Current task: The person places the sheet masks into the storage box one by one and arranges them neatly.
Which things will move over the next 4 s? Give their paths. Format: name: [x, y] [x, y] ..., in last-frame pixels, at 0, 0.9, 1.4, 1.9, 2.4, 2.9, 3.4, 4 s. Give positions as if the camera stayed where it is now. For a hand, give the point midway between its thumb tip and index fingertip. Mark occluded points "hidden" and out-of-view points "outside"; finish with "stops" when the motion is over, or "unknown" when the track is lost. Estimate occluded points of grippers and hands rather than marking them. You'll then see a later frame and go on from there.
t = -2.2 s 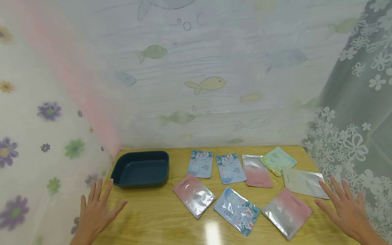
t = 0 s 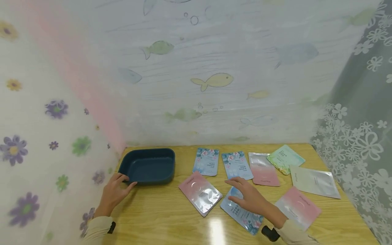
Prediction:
pink and silver sheet mask packet: [200, 193] [200, 194] [199, 194] [196, 197] [195, 197] [197, 196] [200, 189] [190, 172]
right hand: [224, 189] [216, 193] [215, 193] [212, 195] [210, 194] [211, 190] [214, 181] [206, 165]

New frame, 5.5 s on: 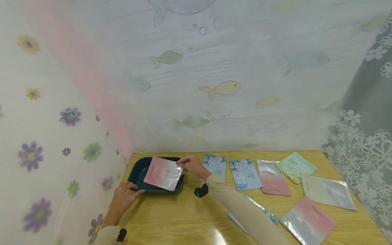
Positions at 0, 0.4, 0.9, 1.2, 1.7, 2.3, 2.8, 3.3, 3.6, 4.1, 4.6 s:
pink and silver sheet mask packet: [164, 174] [163, 175] [159, 179] stops
right hand: [177, 164] [174, 165] [170, 169] [171, 169] [176, 169] [196, 173] [213, 177] [230, 183] [243, 188] [263, 200] [269, 214]

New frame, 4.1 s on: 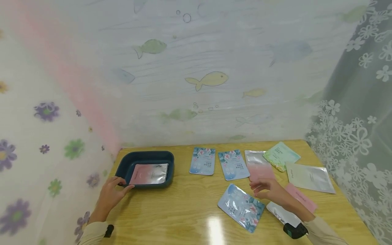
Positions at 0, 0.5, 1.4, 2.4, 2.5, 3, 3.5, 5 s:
blue floral sheet mask packet: [241, 208] [241, 208] [241, 208] [234, 205] [232, 203] [217, 194] [203, 185] [162, 172]
right hand: [250, 189] [256, 203] [257, 206] [248, 197] [246, 195] [232, 184] [217, 175] [176, 162]

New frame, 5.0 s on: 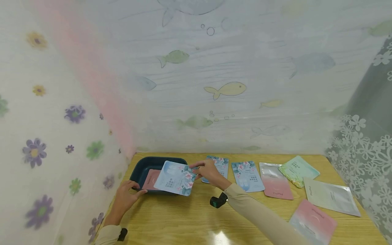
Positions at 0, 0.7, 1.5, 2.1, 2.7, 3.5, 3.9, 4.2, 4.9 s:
blue floral sheet mask packet: [176, 178] [164, 176] [162, 178] stops
right hand: [190, 169] [176, 167] [172, 170] [175, 167] [191, 169] [226, 176] [246, 179] [260, 183] [290, 192]

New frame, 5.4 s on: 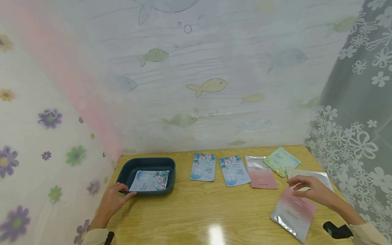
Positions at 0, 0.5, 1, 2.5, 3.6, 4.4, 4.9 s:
pink and silver sheet mask packet: [294, 214] [294, 214] [294, 214] [284, 215] [268, 207] [252, 197] [242, 193]
right hand: [287, 187] [299, 192] [307, 199] [299, 210] [284, 199] [267, 190] [258, 186]

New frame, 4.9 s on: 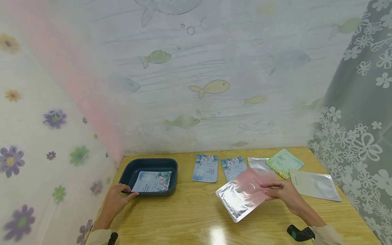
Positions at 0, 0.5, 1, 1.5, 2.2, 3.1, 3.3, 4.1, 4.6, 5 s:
pink and silver sheet mask packet: [244, 195] [233, 190] [219, 185] [201, 175] [176, 168] [154, 176] [153, 179] [148, 182] stops
right hand: [260, 188] [250, 183] [235, 180] [218, 171] [191, 166] [162, 173] [160, 180] [162, 179] [182, 175] [200, 173]

